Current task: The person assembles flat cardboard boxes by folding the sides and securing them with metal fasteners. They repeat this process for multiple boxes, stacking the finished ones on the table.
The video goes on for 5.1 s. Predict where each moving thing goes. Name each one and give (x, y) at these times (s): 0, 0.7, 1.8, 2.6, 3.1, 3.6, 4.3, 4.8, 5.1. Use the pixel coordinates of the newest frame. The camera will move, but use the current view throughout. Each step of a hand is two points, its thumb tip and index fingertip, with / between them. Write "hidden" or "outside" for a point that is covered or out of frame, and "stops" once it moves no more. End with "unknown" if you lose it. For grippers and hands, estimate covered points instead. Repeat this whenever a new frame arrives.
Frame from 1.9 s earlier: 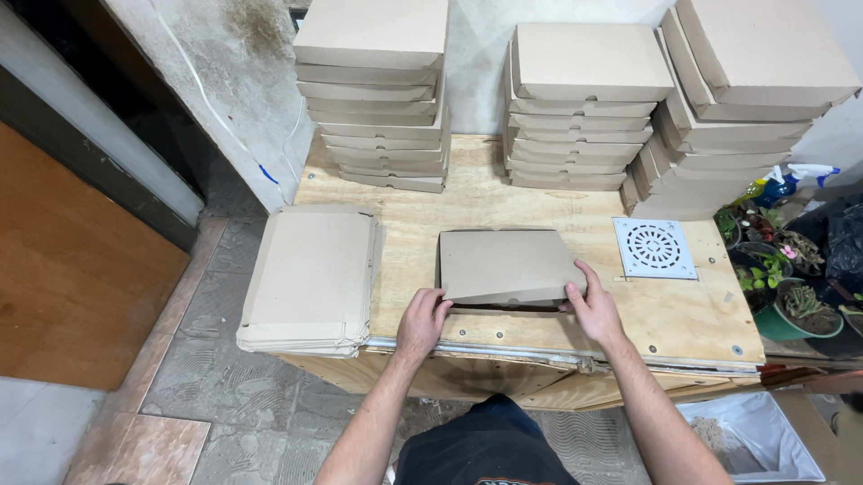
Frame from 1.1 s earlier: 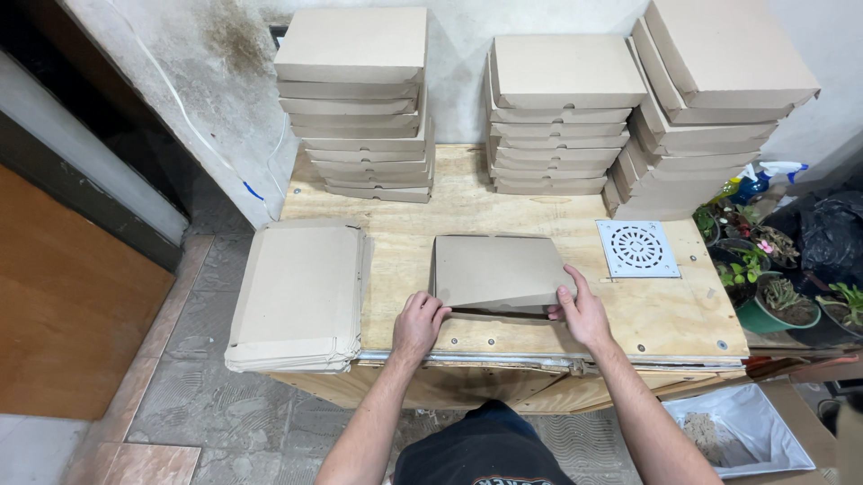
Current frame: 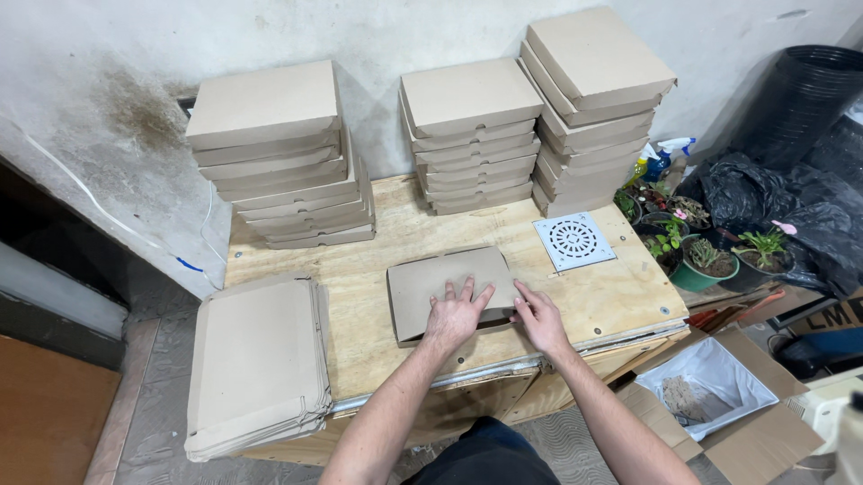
folded brown cardboard box: (450, 292) (448, 297) (450, 287) (449, 312) (449, 312) (451, 317) (465, 207) (492, 111) (484, 101)
left hand: (476, 306)/(491, 288) (486, 328)/(483, 307) (391, 322)/(383, 310) (446, 326)/(423, 303) (435, 314)/(409, 298) (413, 343)/(382, 321) (441, 244)/(404, 234) (457, 144)/(415, 141) (442, 135)/(409, 134)
right hand: (519, 300)/(515, 281) (515, 313)/(516, 310) (519, 298)/(514, 280) (471, 322)/(483, 294) (467, 319)/(472, 290) (489, 305)/(496, 287) (528, 235)/(539, 223) (560, 141)/(570, 129) (549, 130)/(564, 120)

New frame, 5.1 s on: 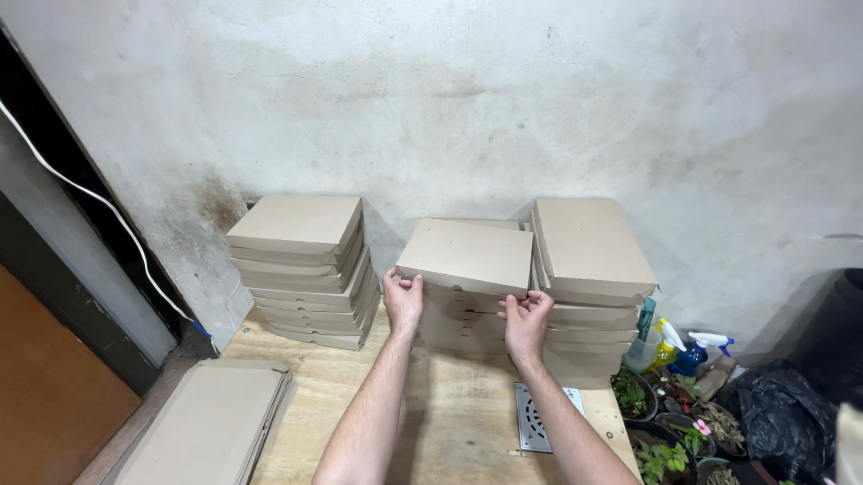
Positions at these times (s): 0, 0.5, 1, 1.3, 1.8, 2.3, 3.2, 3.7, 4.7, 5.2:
folded brown cardboard box: (467, 256) (461, 246) (494, 242) stops
flat cardboard box blank: (202, 434) (202, 434) (202, 434) (202, 434) (202, 434) (202, 434) (202, 434) (199, 444) (194, 434) (262, 359)
left hand: (420, 277)/(395, 269) (452, 282)/(446, 265) (460, 294)/(450, 272) (435, 356)/(435, 352) (294, 430)/(294, 428) (254, 484)/(235, 460) (243, 482)/(224, 474) (223, 475)/(212, 476) (218, 478)/(208, 469) (223, 394)/(214, 376)
right hand: (513, 298)/(532, 292) (507, 291)/(508, 284) (490, 298)/(500, 274) (456, 377)/(451, 376) (351, 432)/(346, 435) (270, 441)/(270, 441) (259, 437)/(268, 435) (264, 438)/(272, 433) (236, 441)/(246, 422) (293, 387)/(302, 361)

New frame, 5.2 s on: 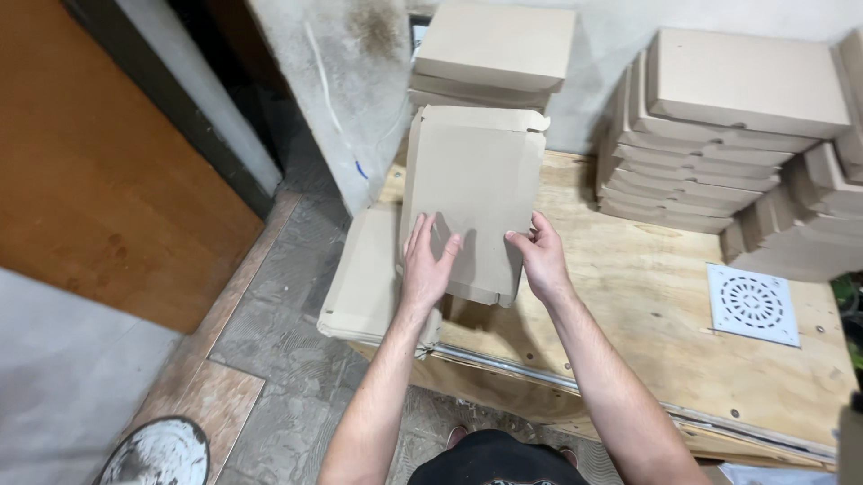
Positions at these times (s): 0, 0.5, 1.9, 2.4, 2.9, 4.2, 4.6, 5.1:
flat cardboard box blank: (472, 202) (622, 274) (615, 326) (615, 327) (616, 329) (612, 332) (614, 336) (626, 343)
flat cardboard blank with rounded tabs: (472, 206) (626, 277) (617, 324) (617, 324) (617, 325) (614, 327) (618, 328) (623, 331)
left hand: (459, 236)/(433, 215) (555, 215)/(555, 218) (549, 298)/(544, 287) (553, 289)/(551, 279) (550, 288)/(552, 280) (552, 287)/(550, 280) (554, 280)/(552, 283) (554, 278)/(554, 284)
right hand: (504, 234)/(512, 209) (651, 321)/(632, 303) (577, 293)/(581, 275) (563, 282)/(560, 258) (565, 281)/(559, 265) (579, 275)/(571, 266) (635, 292)/(632, 284) (650, 279)/(646, 282)

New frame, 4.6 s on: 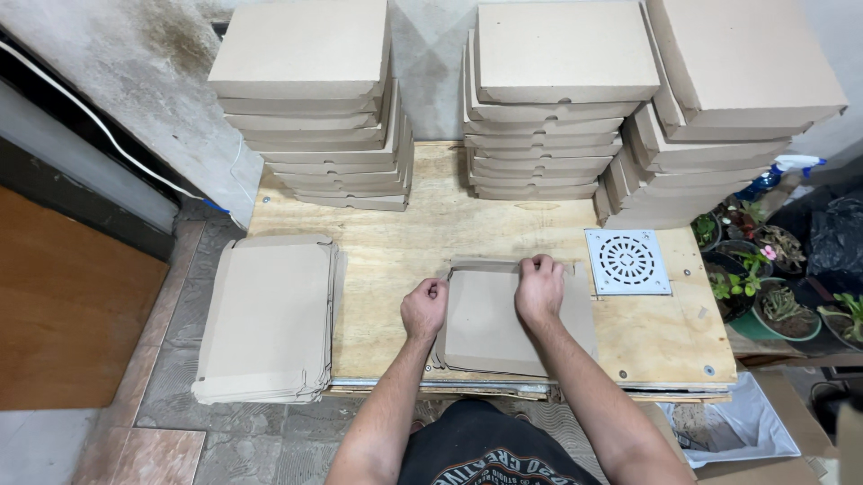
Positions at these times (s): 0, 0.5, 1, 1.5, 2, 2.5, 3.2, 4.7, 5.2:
flat cardboard box blank: (518, 319) (526, 328) (546, 343) (543, 341) (540, 337) (541, 338) (501, 363) (499, 367) (515, 356)
left hand: (442, 283)/(443, 285) (443, 281)/(447, 284) (445, 290)/(449, 279) (446, 292)/(450, 278) (445, 295)/(450, 278) (445, 294)/(450, 279) (459, 305)/(462, 292) stops
right hand: (526, 275)/(523, 266) (532, 262)/(531, 264) (532, 274)/(534, 273) (530, 293)/(530, 286) (570, 303)/(601, 287) (596, 285)/(596, 274) (482, 289)/(473, 275) (472, 292)/(465, 286) (508, 290)/(506, 287)

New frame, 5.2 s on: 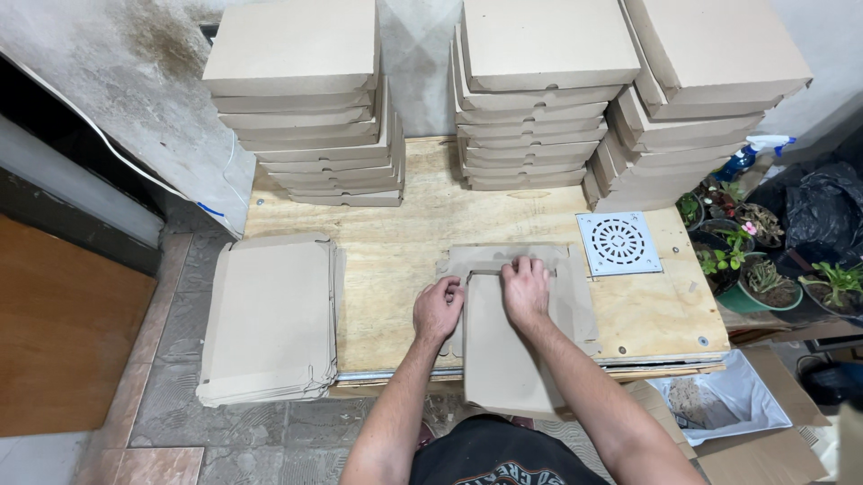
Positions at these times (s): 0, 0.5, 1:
flat cardboard box blank: (518, 339) (531, 319) (531, 319)
right hand: (507, 275)/(505, 273) (466, 296)/(468, 289) (481, 278)/(482, 256)

